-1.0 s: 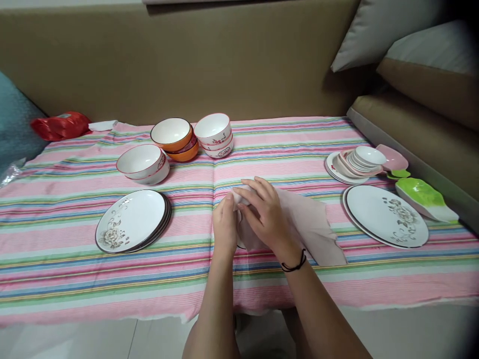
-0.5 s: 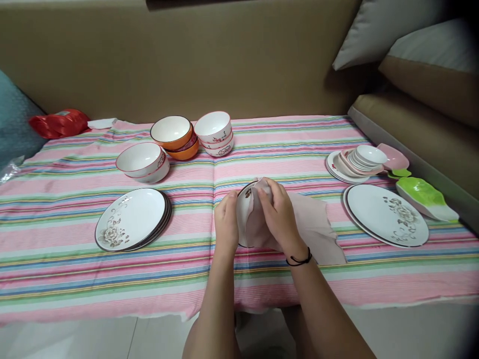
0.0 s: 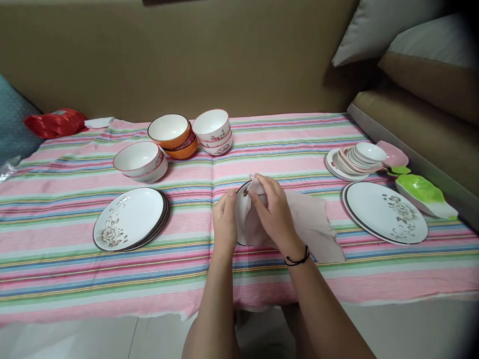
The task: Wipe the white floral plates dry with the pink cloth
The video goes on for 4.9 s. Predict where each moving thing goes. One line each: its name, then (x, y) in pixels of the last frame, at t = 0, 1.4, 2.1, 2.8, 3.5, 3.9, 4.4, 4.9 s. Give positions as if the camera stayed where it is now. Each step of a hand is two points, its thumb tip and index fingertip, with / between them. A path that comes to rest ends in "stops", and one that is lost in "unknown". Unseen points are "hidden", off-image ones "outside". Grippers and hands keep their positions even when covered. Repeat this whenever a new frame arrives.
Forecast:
left hand: (233, 189)/(245, 192) (234, 189)/(245, 197) (234, 189)/(242, 198) (234, 189)/(242, 197) (234, 188)/(245, 195) (236, 189)/(241, 202) (235, 189)/(244, 199) (235, 189)/(246, 196)
right hand: (252, 192)/(252, 175) (263, 186)/(260, 177) (244, 195)/(240, 178) (249, 197)/(241, 179) (256, 194)/(255, 175) (250, 197)/(238, 182) (254, 195)/(246, 178) (257, 194)/(260, 176)

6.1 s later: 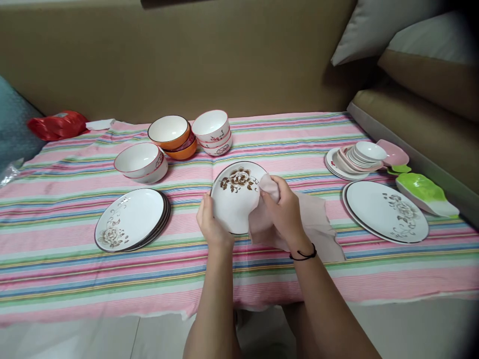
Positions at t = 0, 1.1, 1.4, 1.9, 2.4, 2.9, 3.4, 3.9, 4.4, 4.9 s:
white floral plate: (240, 197) (249, 215) (245, 207) (247, 210) (248, 213) (249, 217) stops
left hand: (207, 191)/(216, 189) (234, 189)/(225, 212) (215, 190)/(219, 204) (225, 184)/(235, 200) (228, 187)/(231, 208) (234, 189)/(232, 216) (240, 190)/(239, 217) (238, 193)/(244, 218) (240, 190)/(241, 217) (236, 191)/(236, 216)
right hand: (264, 190)/(266, 176) (257, 191)/(246, 184) (264, 187)/(261, 186) (265, 191)/(256, 191) (270, 187)/(252, 178) (264, 186)/(259, 196) (277, 180)/(278, 201) (261, 189)/(259, 201) (261, 188)/(260, 192) (250, 193)/(248, 199)

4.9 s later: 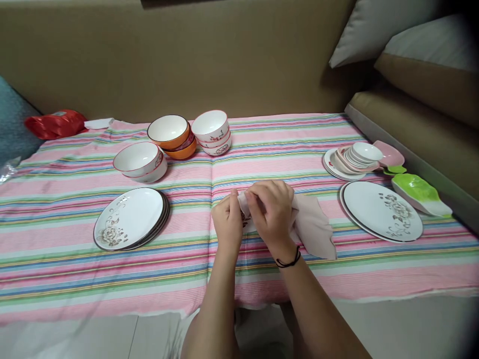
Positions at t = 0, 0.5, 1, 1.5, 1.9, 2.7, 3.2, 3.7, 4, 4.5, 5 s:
pink cloth: (299, 217) (306, 220) (295, 211) (293, 211) (269, 207) (265, 205) (264, 205) (290, 210) (293, 210) stops
left hand: (236, 190)/(235, 215) (233, 189)/(232, 214) (231, 193)/(234, 215) (235, 192)/(234, 216) (235, 191)/(233, 216) (234, 192)/(237, 215) (232, 190)/(237, 215) (231, 190)/(244, 210) (228, 188)/(236, 215) (225, 188)/(241, 211) (227, 187)/(245, 208)
right hand: (249, 193)/(247, 198) (273, 180)/(272, 179) (244, 194)/(241, 191) (251, 194)/(241, 191) (267, 182)/(264, 194) (270, 182)/(264, 194) (267, 184)/(260, 191) (239, 199)/(237, 199) (244, 194)/(242, 195) (252, 189)/(250, 184) (254, 186)/(253, 188)

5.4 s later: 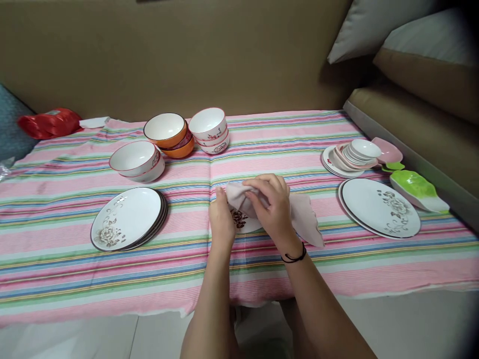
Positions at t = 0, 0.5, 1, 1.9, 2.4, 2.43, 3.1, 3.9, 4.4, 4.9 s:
white floral plate: (249, 213) (248, 212) (246, 204) (245, 207) (252, 198) (252, 199) (248, 205) (247, 206) (247, 206) (250, 201)
pink cloth: (294, 208) (295, 209) (271, 201) (265, 199) (275, 196) (274, 197) (295, 207) (264, 198) (260, 200) (272, 203)
left hand: (218, 184)/(239, 199) (217, 184)/(237, 199) (217, 188)/(224, 197) unknown
right hand: (247, 190)/(243, 186) (252, 185)/(251, 183) (274, 174)/(268, 186) (268, 177)/(264, 190) (285, 175)/(276, 179) (284, 175)/(275, 180) (242, 192)/(243, 189) (265, 180)/(255, 184) (263, 180)/(256, 187) (283, 174)/(274, 190)

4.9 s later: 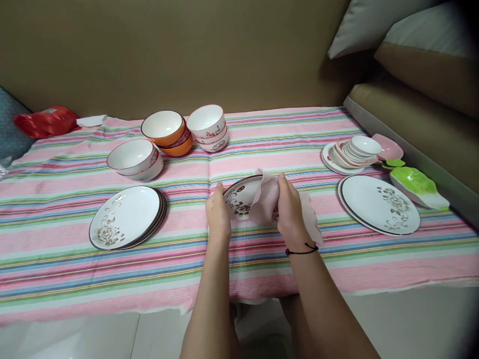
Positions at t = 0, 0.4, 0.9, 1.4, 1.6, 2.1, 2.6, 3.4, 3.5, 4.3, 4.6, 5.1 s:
white floral plate: (249, 199) (246, 203) (247, 201) (247, 200) (245, 204) (246, 201) (245, 199) (244, 210) (244, 210) (244, 210) (244, 211) (241, 205)
pink cloth: (271, 200) (293, 206) (267, 201) (267, 200) (292, 206) (265, 198) (265, 197) (290, 208) (291, 209) (253, 197) (290, 208) (260, 201)
left hand: (220, 182)/(231, 191) (220, 183)/(232, 188) (219, 183)/(231, 190) (216, 186)/(225, 192) (218, 185)/(228, 191) (218, 188)/(226, 196) (216, 193)/(221, 196) (214, 186)/(220, 199) stops
right hand: (282, 172)/(273, 188) (252, 185)/(246, 176) (269, 179)/(261, 171) (269, 179)/(261, 171) (248, 186)/(244, 173) (275, 173)/(267, 183) (272, 175)/(266, 176) (241, 188)/(234, 186) (244, 186)/(237, 185) (253, 185)/(246, 185) (242, 193)/(229, 192) (261, 179)/(252, 174)

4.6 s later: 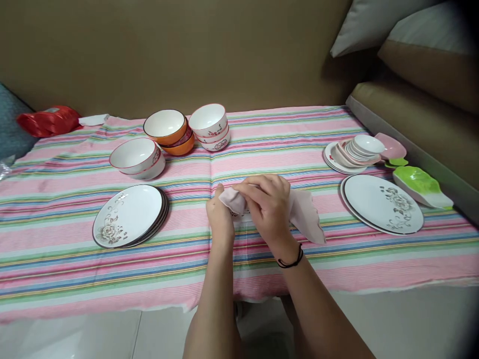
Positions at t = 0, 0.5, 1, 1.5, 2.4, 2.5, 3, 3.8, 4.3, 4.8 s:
white floral plate: (247, 209) (244, 203) (245, 195) (247, 205) (248, 203) (247, 203) (250, 203) (248, 204) (247, 200) (248, 205)
pink cloth: (293, 206) (263, 199) (269, 198) (292, 206) stops
right hand: (246, 191)/(233, 191) (264, 177)/(255, 172) (282, 173)/(273, 176) (246, 188)/(241, 182) (257, 180)/(252, 173) (246, 186)/(238, 179) (266, 177)/(259, 180) (259, 181)/(251, 177) (273, 177)/(267, 178) (242, 189)/(239, 186)

